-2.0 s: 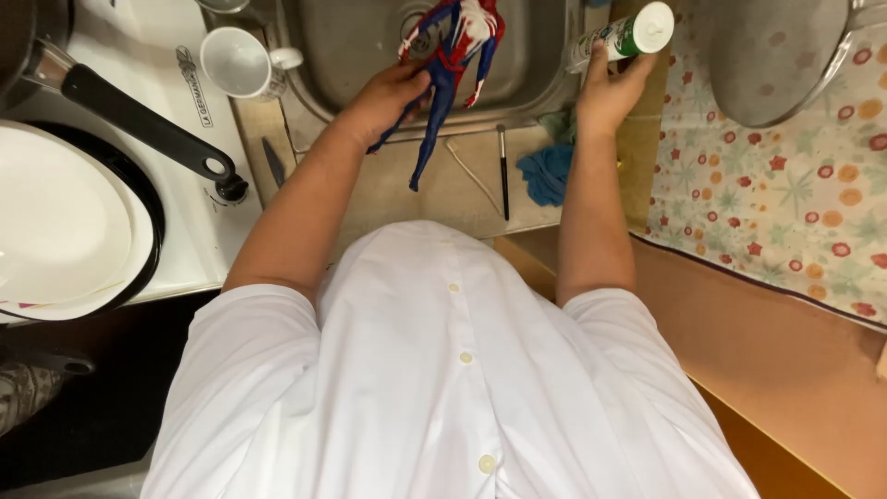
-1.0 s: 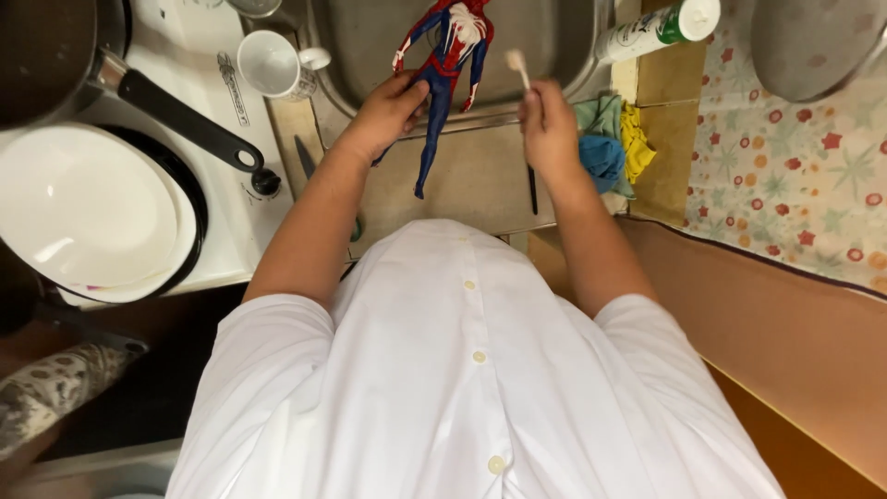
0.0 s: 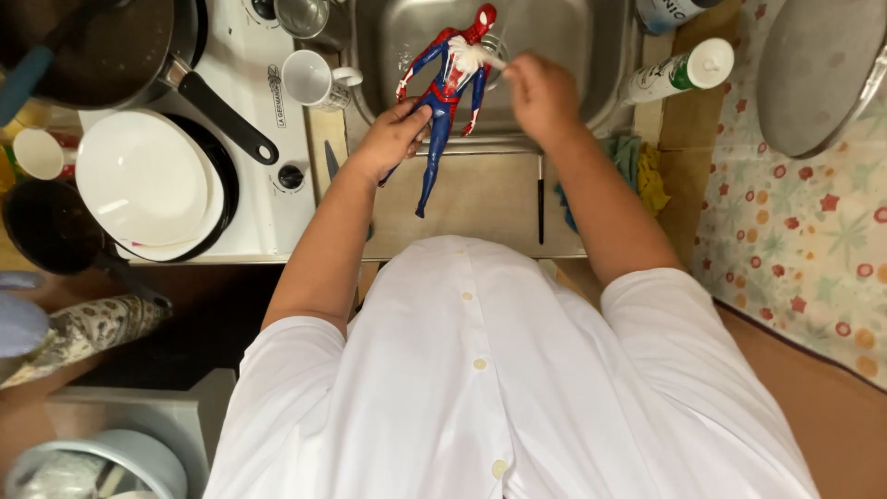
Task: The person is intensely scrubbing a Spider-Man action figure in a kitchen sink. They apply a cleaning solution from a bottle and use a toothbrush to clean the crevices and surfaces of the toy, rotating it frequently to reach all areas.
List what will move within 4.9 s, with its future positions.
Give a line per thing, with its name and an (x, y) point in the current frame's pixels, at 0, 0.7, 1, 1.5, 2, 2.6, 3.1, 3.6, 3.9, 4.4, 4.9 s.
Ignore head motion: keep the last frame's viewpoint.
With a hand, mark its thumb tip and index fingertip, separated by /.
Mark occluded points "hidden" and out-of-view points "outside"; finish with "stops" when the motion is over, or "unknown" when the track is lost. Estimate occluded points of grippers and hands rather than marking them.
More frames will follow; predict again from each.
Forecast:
Spider-Man action figure: (446, 91) (447, 90) (451, 89) (453, 84) (450, 80) (450, 72) (452, 74) (452, 77) (454, 77) (457, 90) (458, 94)
white toothbrush: (499, 64) (490, 49) (476, 72) (490, 54) (493, 44) (476, 76) (495, 53) (508, 43) (494, 59) (488, 75) (498, 44)
left hand: (430, 109)/(434, 116) (432, 108)/(438, 110) (438, 104)/(441, 106) (436, 100)/(441, 102) (433, 96)/(439, 103) (432, 90)/(436, 100) (434, 91)/(438, 102) (434, 93)/(439, 106) (437, 95)/(438, 108) (438, 106)/(439, 117) (441, 108)/(446, 109)
right hand: (509, 72)/(512, 76) (494, 63)/(507, 72) (481, 74)/(499, 84) (493, 67)/(500, 79) (502, 52)/(516, 66) (485, 82)/(494, 89) (506, 63)/(514, 72) (518, 53)/(529, 68) (501, 67)/(510, 76) (490, 79)/(505, 88) (503, 51)/(518, 61)

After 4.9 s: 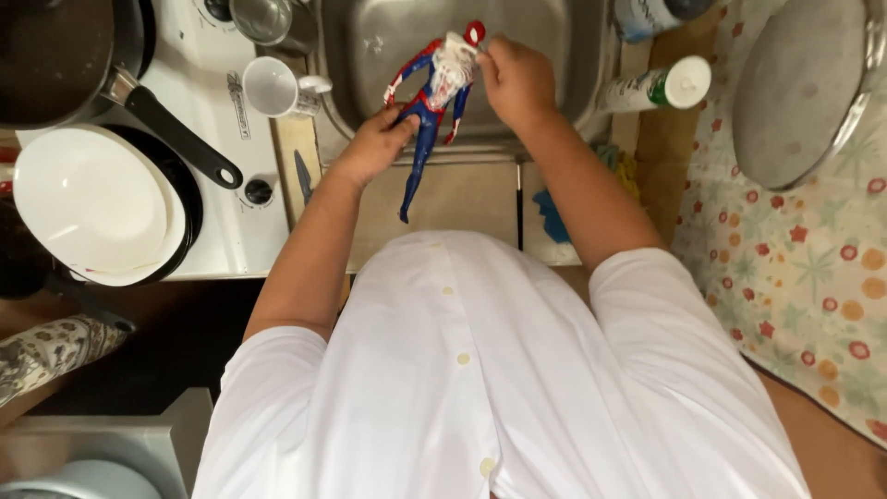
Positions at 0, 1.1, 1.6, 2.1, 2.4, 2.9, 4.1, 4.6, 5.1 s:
Spider-Man action figure: (435, 101) (436, 95) (432, 85) (427, 83) (423, 81) (422, 80) (436, 105) stops
white toothbrush: (475, 51) (462, 76) (450, 99) (454, 103) (473, 76) (488, 54) (499, 29) (487, 46) (481, 45)
left hand: (417, 117)/(422, 115) (424, 109)/(427, 109) (415, 98)/(423, 106) (411, 96)/(415, 114) (406, 95)/(410, 115) (407, 97)/(411, 118) (421, 122)/(430, 120) (417, 125)/(424, 124) (413, 125)/(417, 131)
right hand: (480, 56)/(497, 66) (466, 81)/(479, 90) (457, 101)/(476, 112) (461, 106)/(469, 112) (480, 80)/(489, 89) (494, 58)/(505, 68) (510, 38)/(522, 53) (495, 50)/(513, 65) (489, 49)/(514, 64)

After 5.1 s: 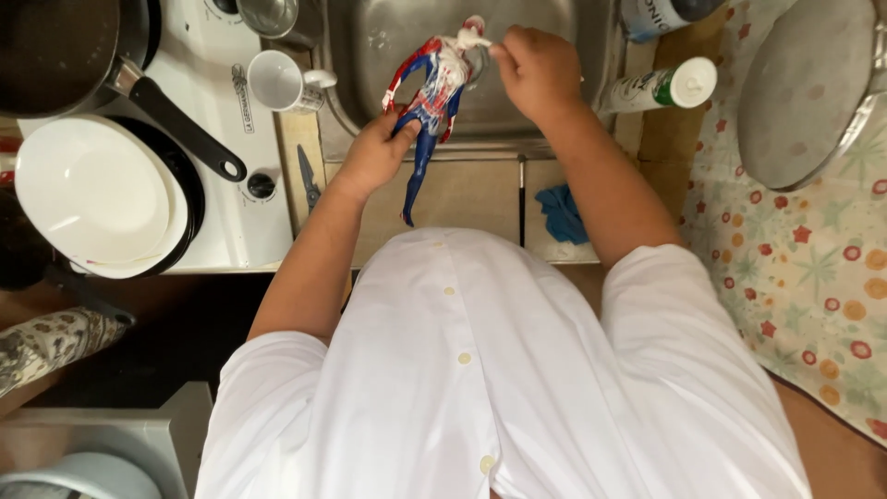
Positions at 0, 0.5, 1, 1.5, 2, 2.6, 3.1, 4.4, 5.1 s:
Spider-Man action figure: (434, 101) (437, 101) (440, 99) (442, 97) (432, 102) (435, 110) (436, 103) (422, 74) (425, 68)
white toothbrush: (485, 43) (493, 29) (480, 49) (481, 54) (504, 26) (496, 28) (495, 37) (454, 64) (449, 81)
left hand: (416, 122)/(420, 128) (418, 121)/(426, 126) (421, 119)/(427, 128) (420, 118)/(425, 127) (411, 121)/(424, 136) (413, 127)/(423, 146) (414, 120)/(423, 143) (414, 115)/(405, 75) (417, 103)/(409, 59)
right hand: (493, 47)/(517, 62) (503, 35)/(519, 52) (485, 51)/(510, 74) (490, 58)/(510, 70) (510, 31)/(522, 47) (503, 32)/(517, 51) (497, 39)/(509, 53) (471, 81)/(475, 91) (476, 88)/(475, 96)

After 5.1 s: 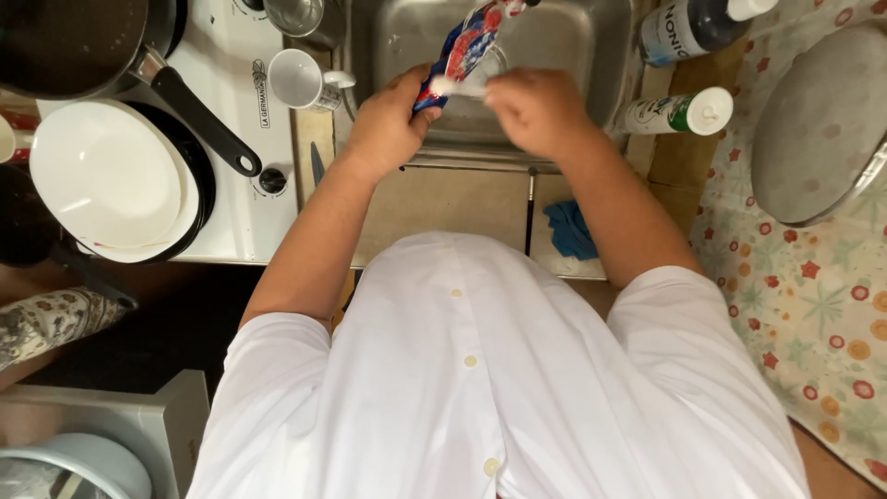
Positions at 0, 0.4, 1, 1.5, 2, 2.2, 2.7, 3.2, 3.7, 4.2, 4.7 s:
Spider-Man action figure: (446, 76) (448, 81) (452, 83) (455, 86) (459, 80) (473, 61) (472, 49) (460, 61) (452, 69) (455, 77) (463, 75)
white toothbrush: (468, 90) (488, 59) (474, 91) (471, 100) (483, 99) (498, 104) (500, 116) (506, 97) (515, 85) (531, 67) (510, 79)
left hand: (435, 110)/(431, 66) (433, 118)/(429, 77) (444, 116)/(443, 83) (451, 115)/(450, 88) (443, 121)/(444, 78) (444, 120)/(445, 78) (425, 108)/(437, 81) (415, 121)/(425, 93) (427, 127)/(417, 107) (424, 136)/(418, 115) (424, 137)/(429, 107)
right hand: (495, 99)/(493, 107) (510, 73)/(512, 82) (496, 98)/(500, 105) (493, 103)/(493, 103) (505, 107)/(513, 121) (520, 115)/(529, 129) (518, 131)/(518, 135) (525, 115)/(519, 116) (522, 98)/(526, 113) (539, 85)/(542, 104) (522, 90)/(532, 106)

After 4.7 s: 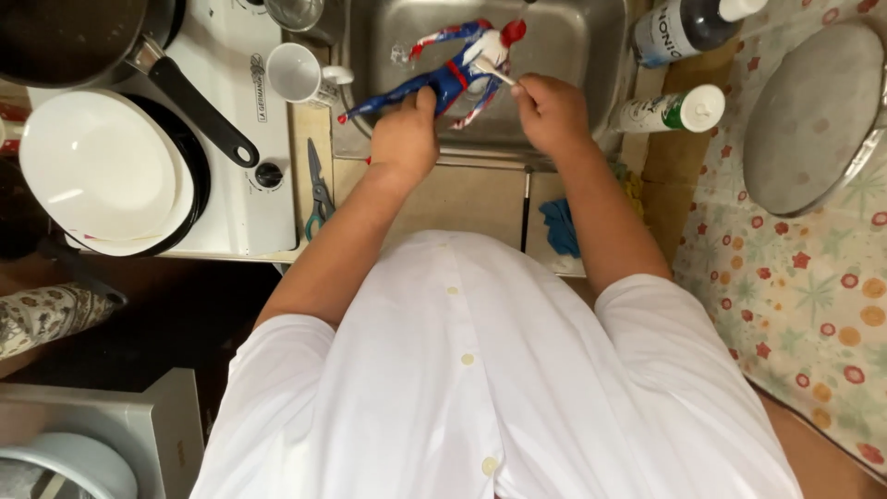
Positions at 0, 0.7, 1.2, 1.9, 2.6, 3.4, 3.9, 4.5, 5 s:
Spider-Man action figure: (459, 73) (469, 58) (473, 60) (478, 69) (480, 75) (472, 66) (466, 68) (464, 62) (466, 57)
white toothbrush: (504, 78) (530, 47) (525, 47) (504, 66) (521, 49) (536, 50) (525, 56) (530, 56) (527, 46)
left hand: (419, 135)/(425, 105) (431, 115)/(436, 91) (432, 116)/(441, 85) (436, 123)/(447, 92) (436, 122)/(449, 102) (430, 123)/(439, 94) (428, 121)/(434, 93) (429, 116)/(430, 87) (431, 112)/(434, 87)
right hand: (516, 89)/(526, 105) (541, 63)/(537, 72) (541, 62)/(540, 72) (526, 72)/(528, 86) (529, 59)/(531, 83) (544, 63)/(551, 86) (531, 71)/(538, 90) (537, 70)/(543, 92) (536, 60)/(542, 84)

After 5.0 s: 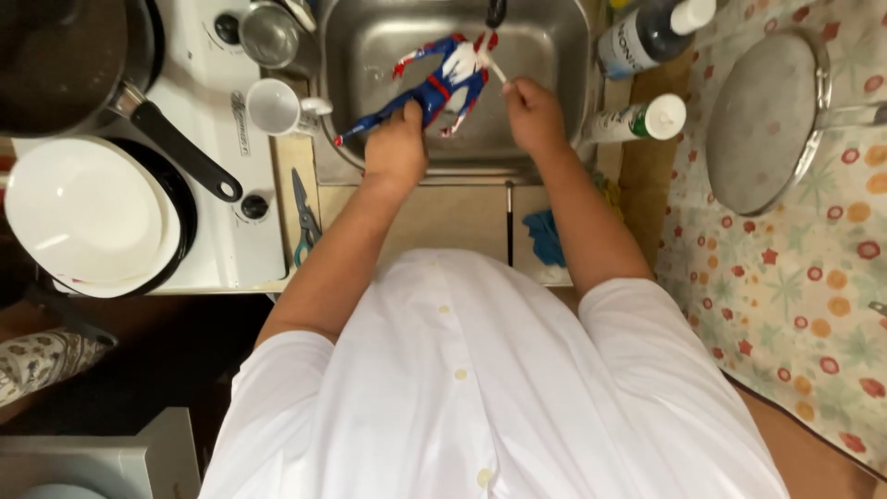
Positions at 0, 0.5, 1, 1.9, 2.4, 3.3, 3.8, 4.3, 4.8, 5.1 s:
Spider-Man action figure: (441, 86) (446, 93) (444, 94) (464, 102) (503, 71) (471, 73) (466, 78) (465, 70) stops
white toothbrush: (498, 72) (495, 76) (513, 63) (522, 87) (570, 71) (504, 85) (477, 89) (479, 91) (493, 79) (486, 82)
left hand: (410, 139)/(412, 116) (413, 146)/(415, 121) (411, 149)/(412, 122) (437, 151)/(428, 128) (475, 106)/(468, 89) (448, 99)/(453, 90) (445, 105)/(451, 94) (443, 101)/(450, 89) stops
right hand: (507, 85)/(514, 107) (504, 89)/(508, 102) (521, 78)/(524, 92) (495, 87)/(499, 93) (541, 59)/(544, 59) (515, 99)/(518, 100) (498, 107)/(497, 113) (493, 102)/(495, 106) (507, 89)/(512, 94) (498, 92)/(505, 100)

